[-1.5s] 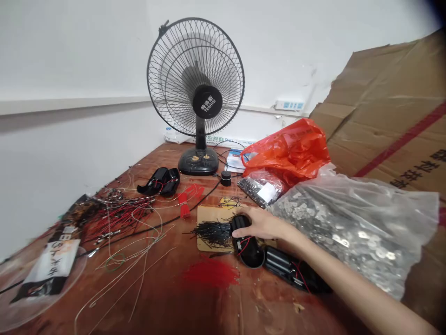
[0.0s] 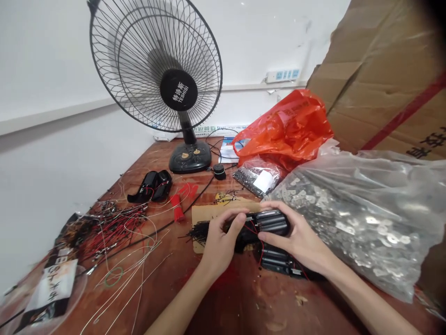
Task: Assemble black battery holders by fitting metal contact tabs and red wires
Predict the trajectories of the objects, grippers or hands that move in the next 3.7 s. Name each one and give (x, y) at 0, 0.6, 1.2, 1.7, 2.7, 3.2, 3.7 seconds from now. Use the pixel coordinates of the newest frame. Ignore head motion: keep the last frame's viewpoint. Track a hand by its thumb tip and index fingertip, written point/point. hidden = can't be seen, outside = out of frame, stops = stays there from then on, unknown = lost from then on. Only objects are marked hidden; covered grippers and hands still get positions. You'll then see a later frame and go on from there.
black battery holder shell with wires: (258, 228) (256, 222) (257, 222) (265, 224) (271, 253) (264, 285) (260, 288)
black battery holder shell with wires: (286, 262) (286, 262) (286, 262) (286, 262) (286, 262) (286, 262) (298, 279)
left hand: (244, 213)/(250, 212) (249, 223)/(246, 209) (247, 230)/(249, 210) (247, 225)/(246, 201) (225, 212)/(245, 211) (276, 252)/(273, 252) (261, 249)/(266, 251)
right hand: (261, 232)/(261, 208) (266, 226)/(265, 209) (277, 211)/(270, 203) (285, 242)/(273, 240) (283, 223)/(270, 218) (259, 208)/(259, 210) (277, 238)/(275, 238)

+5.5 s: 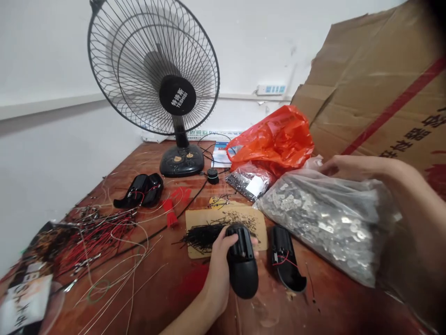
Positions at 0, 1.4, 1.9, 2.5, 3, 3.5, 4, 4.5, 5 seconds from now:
black battery holder shell with wires: (242, 261) (247, 268) (246, 262) (251, 268) (251, 269) (248, 265) (251, 266) (250, 269) (255, 277)
small metal contact tab: hidden (299, 193) (250, 221) (250, 222) (253, 218) (256, 212) (254, 216) (247, 229) (245, 235)
left hand: (239, 233)/(244, 233) (236, 233)/(251, 236) (238, 232)/(248, 230) (240, 232)/(258, 237) (248, 239)/(252, 234) (247, 239)/(250, 234) (256, 249)/(254, 233) (267, 256)/(250, 233) (270, 261)/(255, 236)

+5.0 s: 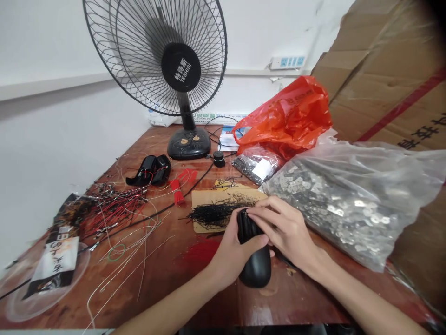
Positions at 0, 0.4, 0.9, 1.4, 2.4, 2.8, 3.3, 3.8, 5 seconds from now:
left hand: (270, 235)/(257, 214) (264, 228)/(255, 213) (255, 226)/(255, 215) (249, 216)/(253, 213) (256, 226)/(255, 214) (249, 213)/(255, 218) (245, 208)/(253, 218) stops
right hand: (256, 219)/(248, 212) (259, 219)/(250, 212) (258, 216)/(251, 213) (258, 218)/(251, 214) (258, 220)/(252, 213) (257, 221)/(249, 217) (255, 219)/(252, 212) (260, 226)/(256, 220) (251, 220)/(241, 207)

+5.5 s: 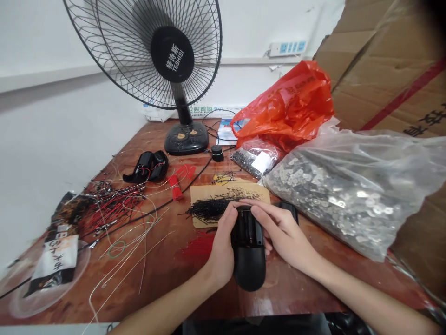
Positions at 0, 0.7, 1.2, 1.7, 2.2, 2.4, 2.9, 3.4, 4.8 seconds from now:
left hand: (239, 207)/(250, 211) (244, 205)/(249, 214) (244, 206)/(250, 213) (244, 206)/(260, 215) (248, 208)/(253, 213) (245, 208)/(254, 211) (244, 214)/(254, 214) (245, 214)/(255, 213) (243, 210)/(255, 210)
right hand: (253, 211)/(239, 202) (253, 211)/(239, 203) (253, 209)/(241, 214) (251, 209)/(244, 220) (251, 209)/(239, 207) (252, 209)/(239, 203) stops

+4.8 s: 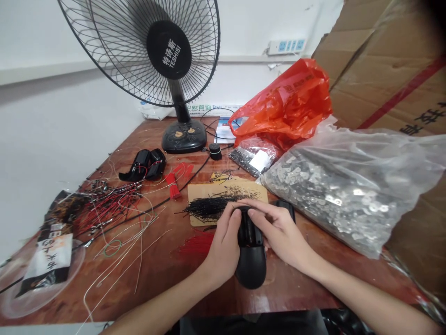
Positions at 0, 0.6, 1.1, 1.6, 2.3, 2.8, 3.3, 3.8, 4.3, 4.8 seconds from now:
black battery holder shell with wires: (250, 248) (244, 247) (247, 247) (248, 247) (251, 246) (249, 246) (238, 235) (233, 226) stops
left hand: (241, 208)/(252, 208) (237, 203)/(247, 210) (241, 208)/(252, 208) (242, 212)/(252, 212) (242, 214)/(256, 210) (240, 214)/(253, 213) (229, 212)/(236, 205) (220, 212)/(223, 192) (219, 197)/(229, 194) (219, 199)/(229, 196)
right hand: (249, 212)/(238, 200) (252, 209)/(239, 197) (249, 210)/(237, 200) (250, 214)/(238, 201) (253, 217)/(241, 202) (252, 214)/(239, 201) (247, 228)/(240, 199) (237, 240)/(233, 204) stops

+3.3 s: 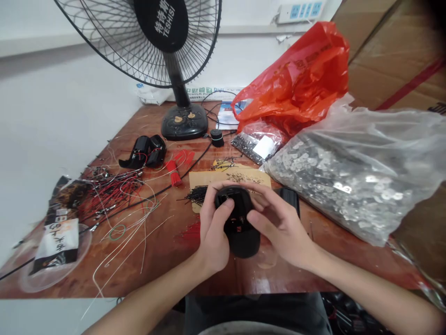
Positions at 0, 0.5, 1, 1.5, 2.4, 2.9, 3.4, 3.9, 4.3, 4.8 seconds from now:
black battery holder shell with wires: (238, 221) (233, 213) (234, 214) (233, 214) (233, 215) (233, 216) (228, 202) (258, 183) (261, 187) (263, 195)
left hand: (230, 199)/(237, 191) (220, 199)/(223, 179) (219, 183)/(230, 181) (219, 186)/(230, 182) (218, 189)/(228, 187) (214, 189)/(228, 188) (207, 179)/(213, 166) (236, 191)/(215, 155) (232, 185)/(212, 154) (223, 185)/(226, 166)
right hand: (248, 215)/(242, 186) (237, 227)/(234, 190) (237, 227)/(233, 187) (236, 228)/(232, 190) (234, 231)/(231, 194) (233, 232)/(230, 195) (231, 231)/(242, 183) (267, 183)/(250, 166) (272, 175)/(242, 183) (272, 178)/(253, 208)

